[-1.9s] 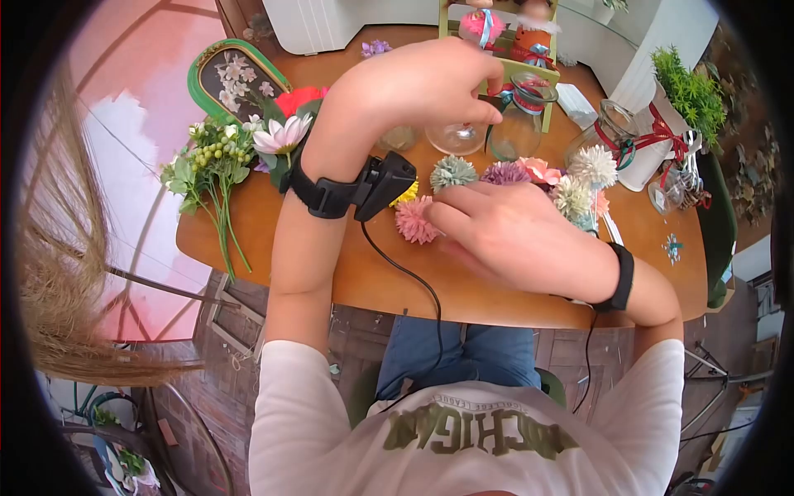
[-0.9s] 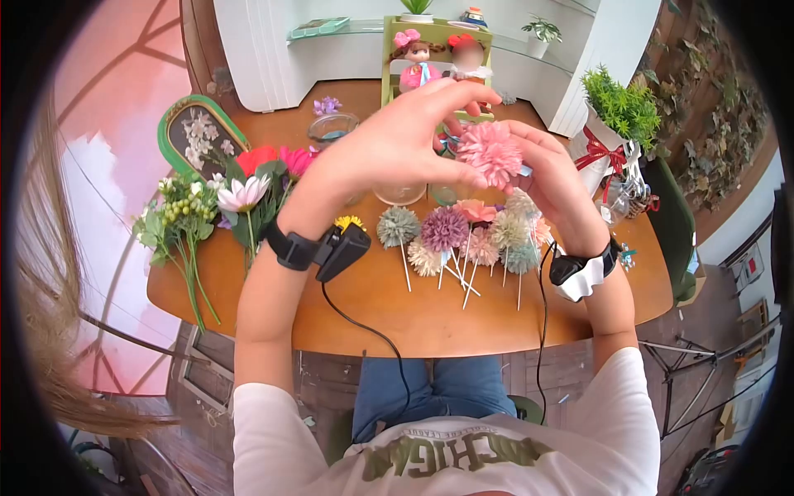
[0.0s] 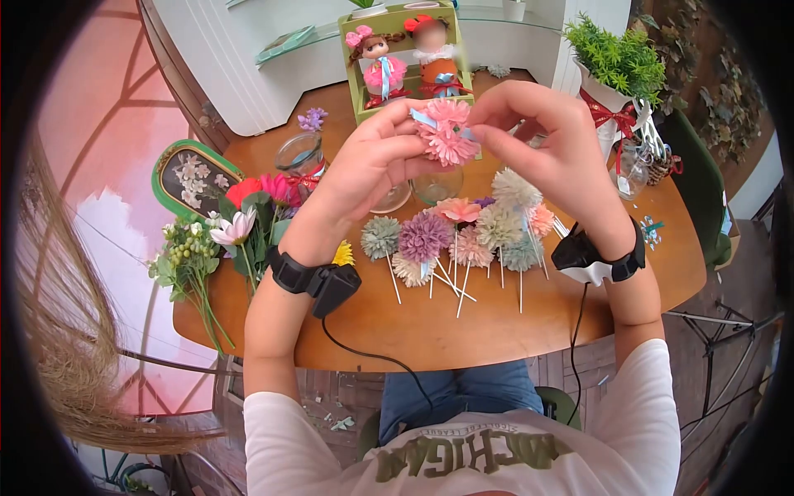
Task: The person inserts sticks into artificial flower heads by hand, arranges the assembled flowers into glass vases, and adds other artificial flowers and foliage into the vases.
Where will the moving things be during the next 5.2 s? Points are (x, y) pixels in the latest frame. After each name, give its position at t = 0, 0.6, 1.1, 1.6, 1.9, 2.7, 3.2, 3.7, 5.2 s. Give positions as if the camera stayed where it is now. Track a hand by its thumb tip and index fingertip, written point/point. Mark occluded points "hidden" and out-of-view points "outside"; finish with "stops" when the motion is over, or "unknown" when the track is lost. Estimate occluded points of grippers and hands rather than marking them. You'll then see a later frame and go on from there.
pink pompom flower: (448, 131) (449, 140) (443, 149) (434, 134) (425, 118) (424, 111) (424, 111) (429, 120) (450, 155)
white stick: hidden hidden hidden hidden hidden (569, 232) (548, 135) (460, 137) hidden
left hand: (427, 136)/(446, 103) (430, 139)/(452, 114) (441, 141)/(459, 122) (428, 140)/(436, 108) (419, 130)/(424, 96) (410, 125)/(414, 90) (414, 124)/(406, 91) (418, 130)/(413, 95) (425, 170)/(438, 118)
right hand: (485, 129)/(480, 119) (473, 151)/(471, 134) (468, 156)/(464, 141) (569, 155)/(570, 146) (582, 251)/(587, 243) (582, 238)/(583, 239) (562, 175)/(564, 166) (482, 164)/(488, 157) (459, 172)/(427, 112)

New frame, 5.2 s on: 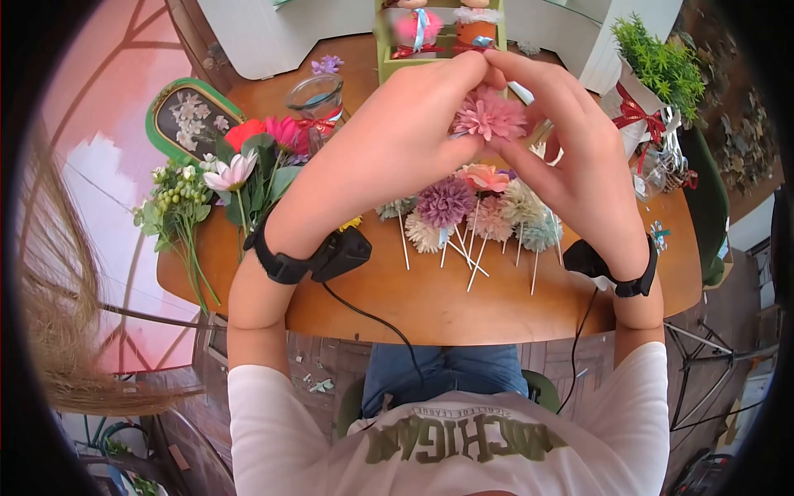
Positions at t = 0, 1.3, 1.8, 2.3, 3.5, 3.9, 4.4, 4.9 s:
pink pompom flower: (490, 118) (489, 210) stops
yellow pompom flower: (351, 223) (351, 223) (328, 219) (380, 148) (487, 103) (486, 102) (477, 83) (461, 56)
white stick: hidden hidden hidden hidden hidden (584, 219) (610, 145) (493, 92)
left hand: (475, 127)/(500, 74) (365, 145)/(357, 99) (347, 134)/(336, 89) (342, 127)/(356, 82) (487, 111)/(503, 80) (485, 109)/(499, 75) (475, 97)/(483, 57) (461, 73)/(457, 36)
right hand: (511, 136)/(497, 63) (487, 218)/(489, 192) (370, 228)/(371, 221) (402, 159)/(395, 133) (594, 235)/(601, 231) (595, 227)/(601, 227) (619, 167)/(620, 172) (521, 119)/(527, 115)

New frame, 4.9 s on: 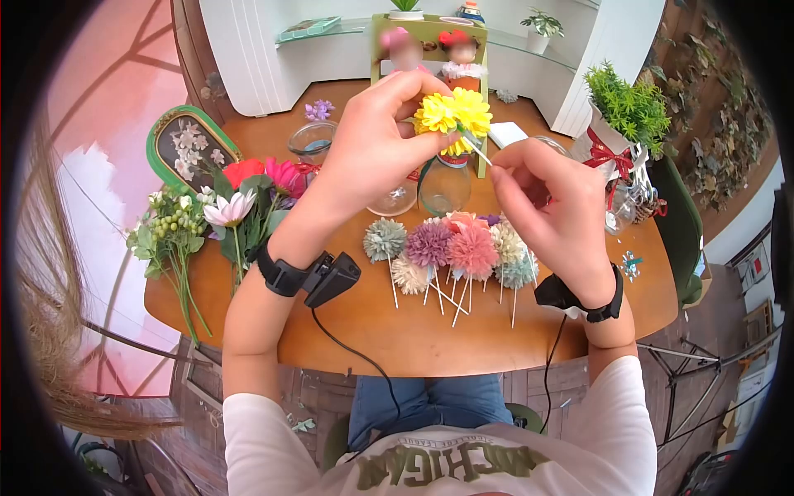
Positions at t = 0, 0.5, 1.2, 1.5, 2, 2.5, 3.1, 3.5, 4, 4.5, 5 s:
yellow pompom flower: (453, 119) (454, 121) (455, 120) (473, 138) (455, 118) (460, 126) (391, 230) (391, 242) (386, 257) stops
white stick: (479, 151) (480, 148) (480, 151) (487, 165) (483, 157) (485, 166) (400, 256) (387, 284) (400, 299) stops
left hand: (452, 133)/(451, 101) (446, 136)/(444, 100) (433, 139)/(442, 102) (461, 154)/(460, 122) (442, 135)/(442, 102) (432, 143)/(448, 108) (382, 240)/(396, 213) (388, 255)/(404, 237) (439, 278)/(432, 220) (437, 287)/(428, 235) (472, 236)/(462, 220)
right hand: (501, 174)/(506, 171) (502, 169)/(506, 167) (502, 169)/(506, 167) (496, 167)/(507, 167) (505, 174)/(518, 180) (507, 176)/(518, 178) (519, 183)/(530, 168) (517, 186)/(529, 170) (478, 274)/(459, 218) (471, 280)/(462, 238) (504, 179)/(505, 164)

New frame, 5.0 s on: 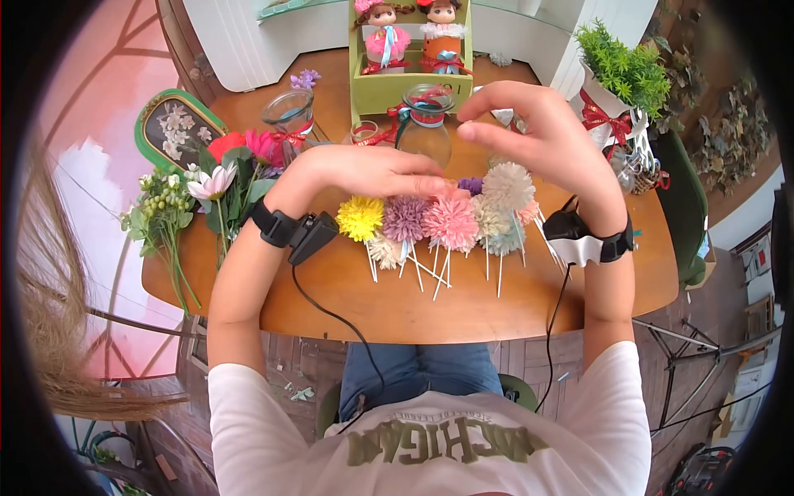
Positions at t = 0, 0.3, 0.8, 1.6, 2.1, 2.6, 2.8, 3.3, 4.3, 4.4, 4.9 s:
pink pompom flower: (450, 219) (450, 219) (450, 219) (450, 219) (440, 226) (445, 226) (443, 227) (434, 233) (363, 156) (360, 154) (374, 154)
small round glass vase with red ribbon: (367, 136) (367, 136) (367, 136) (370, 150) (373, 172) (387, 173) (389, 172) (385, 173) (378, 173) (378, 173) (388, 184)
left hand: (441, 197)/(438, 182) (404, 139)/(422, 176) (388, 145)/(421, 181) (377, 151)/(359, 117) (384, 179)/(387, 144) (398, 198)/(392, 146) (393, 199)/(391, 142) (392, 200)/(397, 148) (391, 201)/(397, 146) (390, 199)/(397, 145) (361, 136)/(388, 120)
right hand: (467, 134)/(472, 119) (528, 126)/(494, 160) (487, 214)/(480, 187) (487, 226)/(469, 185) (454, 241)/(423, 206) (465, 228)/(439, 197) (463, 223)/(445, 202) (445, 236)/(422, 216) (388, 160)/(364, 151) (388, 159)/(364, 151) (399, 158)/(375, 130)

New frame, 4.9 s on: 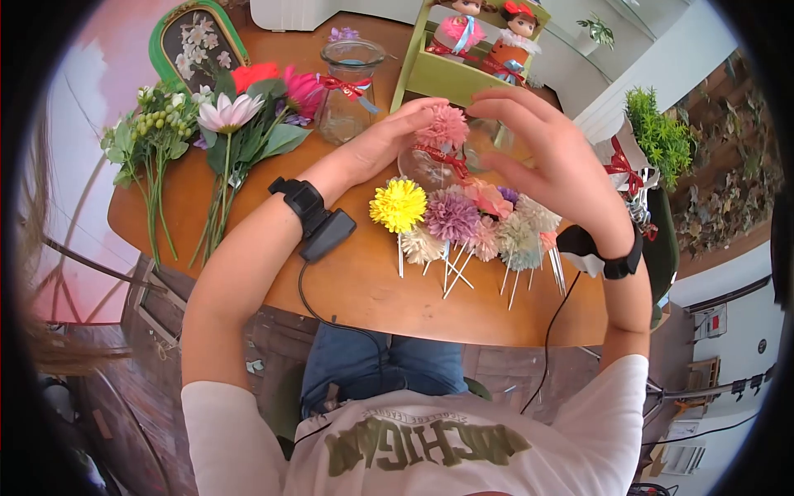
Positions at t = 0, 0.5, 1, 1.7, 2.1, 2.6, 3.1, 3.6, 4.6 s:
peach rose: (489, 198) (493, 199) (544, 120) (525, 104) (512, 105) (473, 131) (495, 148) stops
peach rose: hidden hidden (479, 188) (479, 188) (479, 188) (479, 188) (479, 188) (479, 188) (551, 96)
left hand: (434, 114)/(451, 106) (437, 135)/(448, 119) (417, 121)/(444, 119) (415, 118)/(436, 119) (417, 123)/(441, 124) (419, 123)/(441, 122) (438, 118)/(452, 117) (414, 114)/(440, 121) (428, 166)/(447, 128)
right hand: (493, 152)/(483, 117) (499, 196)/(510, 191) (570, 137)/(573, 125) (549, 113)/(540, 98) (534, 113)/(523, 105) (496, 146)/(497, 126) (488, 179)/(479, 150) (515, 175)/(508, 166) (565, 120)/(574, 118)

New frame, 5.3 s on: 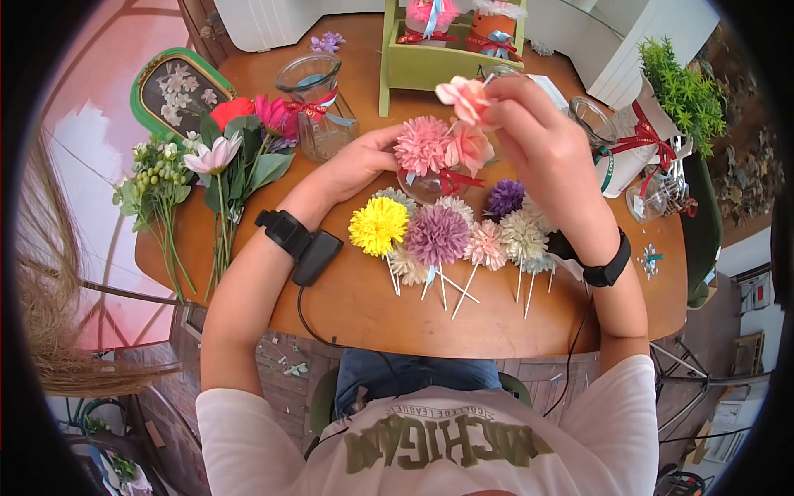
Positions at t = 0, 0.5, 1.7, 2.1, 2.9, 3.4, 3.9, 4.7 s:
peach rose: (466, 99) (441, 123) (439, 111) (440, 92) (500, 83) (467, 138) (463, 128) (454, 134)
left hand: (409, 169)/(434, 129) (418, 153)/(434, 115) (449, 125)/(445, 94) (458, 109)/(453, 69) (447, 133)/(449, 116) (452, 161)/(462, 122) (429, 126)/(439, 97) (402, 170)/(437, 135)
right hand: (505, 126)/(501, 113) (482, 145)/(480, 115) (484, 145)/(476, 64) (480, 149)/(458, 79) (539, 100)/(538, 78) (507, 147)/(500, 136) (496, 135)/(492, 122) (471, 267)/(436, 233)

